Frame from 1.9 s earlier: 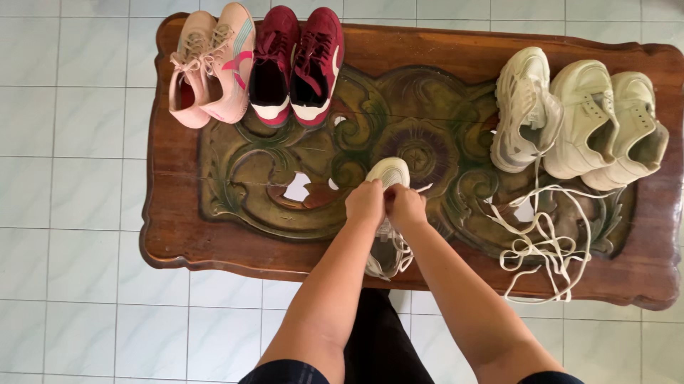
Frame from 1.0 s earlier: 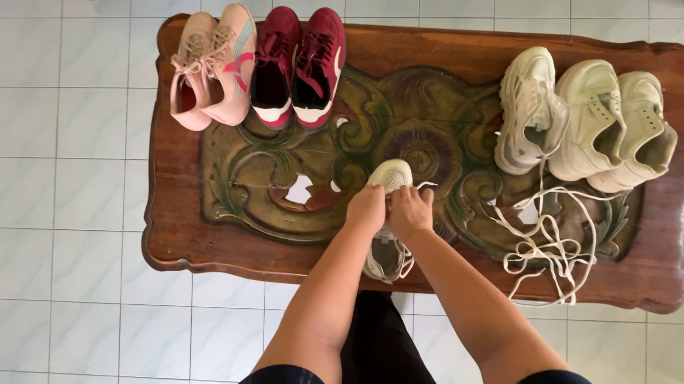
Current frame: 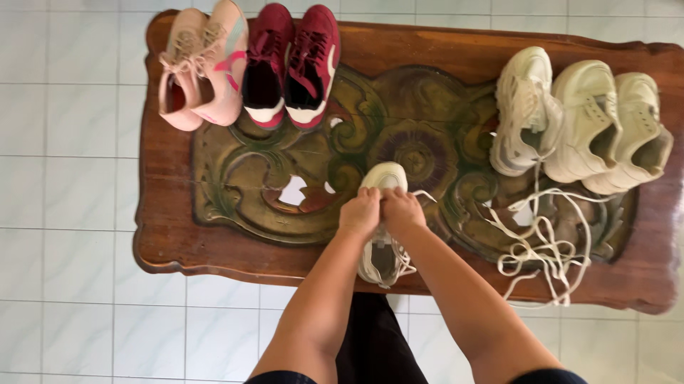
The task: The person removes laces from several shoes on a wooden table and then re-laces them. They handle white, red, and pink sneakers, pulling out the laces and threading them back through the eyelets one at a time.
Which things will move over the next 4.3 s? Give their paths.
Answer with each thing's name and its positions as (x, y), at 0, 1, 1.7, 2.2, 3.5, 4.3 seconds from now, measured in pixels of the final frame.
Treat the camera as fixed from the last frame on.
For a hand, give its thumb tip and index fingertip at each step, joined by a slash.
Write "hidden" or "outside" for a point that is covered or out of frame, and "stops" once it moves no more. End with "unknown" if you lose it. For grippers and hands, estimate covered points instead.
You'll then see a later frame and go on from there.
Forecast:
white shoelace: (400, 251) (399, 249) (362, 254) (393, 258) stops
left hand: (372, 203)/(372, 195) (385, 210)/(387, 208) (314, 256)/(310, 256) (374, 211)/(378, 203) (363, 223)/(369, 212) (375, 218)/(378, 212)
right hand: (385, 213)/(381, 203) (391, 208)/(399, 206) (387, 212)/(392, 212) (385, 206)/(390, 207) stops

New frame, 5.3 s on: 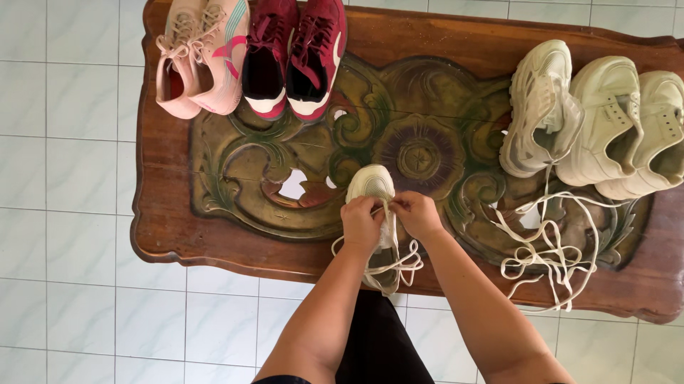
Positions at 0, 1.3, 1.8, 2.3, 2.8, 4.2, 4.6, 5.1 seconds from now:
white chunky sneaker: (378, 227) (366, 232) (365, 237) (362, 229) (395, 207) (492, 91) stops
white shoelace: (394, 252) (401, 259) (554, 264) hidden hidden hidden hidden hidden
red suede sneaker: (316, 57) (316, 57) (316, 57) (316, 57) (316, 57) (395, 192) (398, 208) (398, 210)
dark red shoelace: (314, 37) (314, 37) (314, 37) (314, 37) (314, 37) (394, 186) (397, 195) (401, 202)
left hand: (384, 210)/(381, 204) (358, 220)/(361, 223) (384, 247)/(373, 217) (361, 247)/(353, 235) (348, 236)/(347, 224) (390, 261)/(396, 252) (388, 232)/(379, 203) (399, 225)/(393, 217)
right hand: (391, 206)/(393, 200) (425, 254)/(418, 247) (562, 260)/(568, 253) (386, 313)/(382, 267) (435, 235)/(445, 220) (435, 235)/(439, 228) (397, 204)/(406, 195) (427, 202)/(438, 169)

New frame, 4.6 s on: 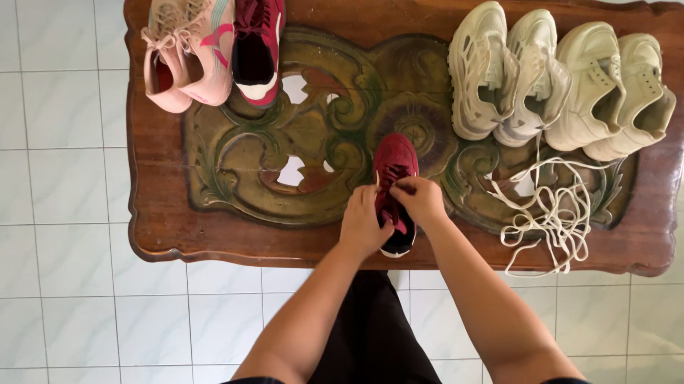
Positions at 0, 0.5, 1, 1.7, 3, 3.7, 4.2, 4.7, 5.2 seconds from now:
left hand: (387, 219)/(376, 191) (397, 212)/(390, 205) (363, 197)/(354, 180) (380, 193)/(377, 187) (315, 164)/(304, 182) (379, 204)/(372, 203) (394, 189)/(396, 183) (368, 178)/(370, 170) (385, 177)/(381, 179)
right hand: (393, 192)/(401, 184) (424, 186)/(431, 153) (491, 198)/(528, 192) (409, 210)/(416, 189) (402, 210)/(403, 197) (452, 187)/(461, 178) (403, 199)/(416, 185) (408, 199)/(424, 187) (407, 200)/(422, 188)

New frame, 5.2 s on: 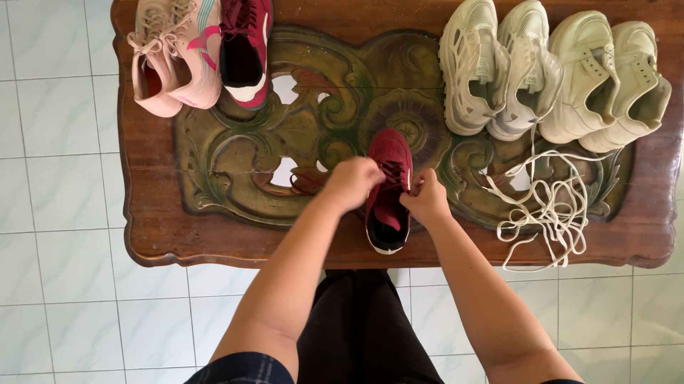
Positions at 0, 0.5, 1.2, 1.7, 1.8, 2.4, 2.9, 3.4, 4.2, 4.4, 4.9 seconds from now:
dark red shoelace: (387, 173) (371, 174) (383, 172) (378, 172) (380, 172) (387, 169) (374, 169) (375, 167) (359, 172) (360, 172) (368, 171)
left hand: (379, 174)/(375, 176) (327, 161)/(330, 160) (372, 196)/(368, 188) (371, 199)/(366, 193) (370, 199)/(366, 193) (377, 182)/(382, 173) (357, 159)/(351, 152) (346, 147)/(336, 150) (285, 145)/(285, 148) (264, 153)/(270, 157) (354, 194)/(334, 186)
right hand: (403, 196)/(417, 183) (404, 196)/(416, 183) (404, 183)/(402, 179) (380, 198)/(377, 191) (397, 189)/(389, 184) (399, 205)/(424, 182) (396, 193)/(410, 185) (393, 191)/(408, 184) (396, 189)/(408, 182) (398, 185)/(406, 180) (379, 191)/(378, 174)

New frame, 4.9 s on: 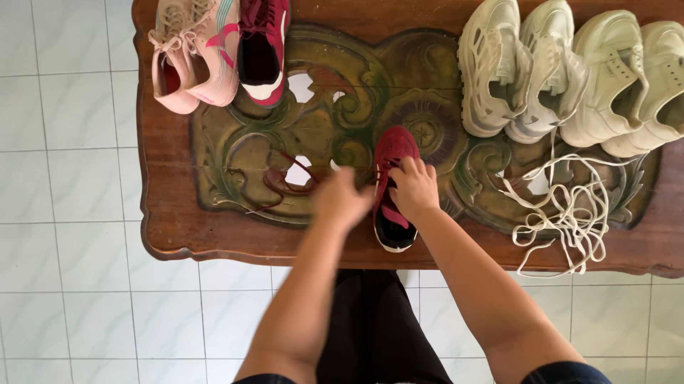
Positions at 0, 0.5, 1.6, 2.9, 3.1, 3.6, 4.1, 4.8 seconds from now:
dark red shoelace: (383, 171) (395, 173) (402, 169) (389, 166) (394, 168) (386, 163) (384, 162) (381, 153)
left hand: (368, 194)/(347, 184) (386, 191)/(380, 188) (390, 190)/(383, 188) (377, 158)/(368, 148) (400, 183)/(387, 177) (354, 160)/(353, 148) (356, 163)/(349, 174) (384, 180)/(379, 170)
right hand: (394, 191)/(392, 174) (440, 174)/(450, 155) (415, 181)/(418, 179) (407, 185)/(414, 184) (404, 185)/(414, 182) (405, 183)/(413, 182) (405, 185)/(413, 185) (393, 175)/(394, 164)

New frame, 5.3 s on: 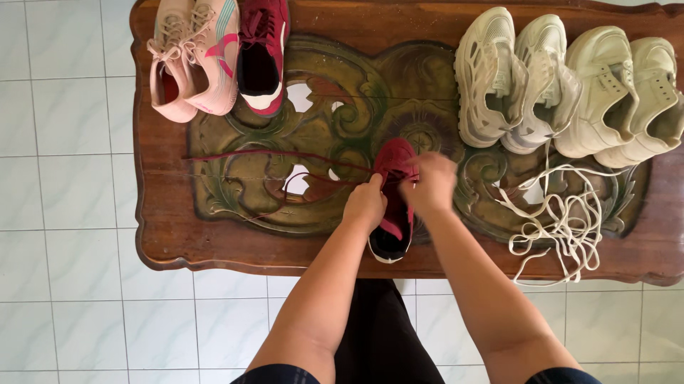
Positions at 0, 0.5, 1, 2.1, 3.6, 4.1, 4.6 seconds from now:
dark red shoelace: (392, 174) (399, 175) (398, 171) (400, 168) (396, 174) (335, 174) (325, 183)
left hand: (380, 192)/(380, 185) (381, 192)/(378, 184) (382, 190)/(378, 183) (401, 176)/(404, 166) (396, 175)/(397, 172) (273, 163)/(253, 149) (386, 171)/(387, 172)
right hand: (410, 182)/(413, 167) (476, 177)/(483, 177) (446, 176)/(444, 174) (397, 202)/(420, 182) (403, 195)/(411, 188) stops

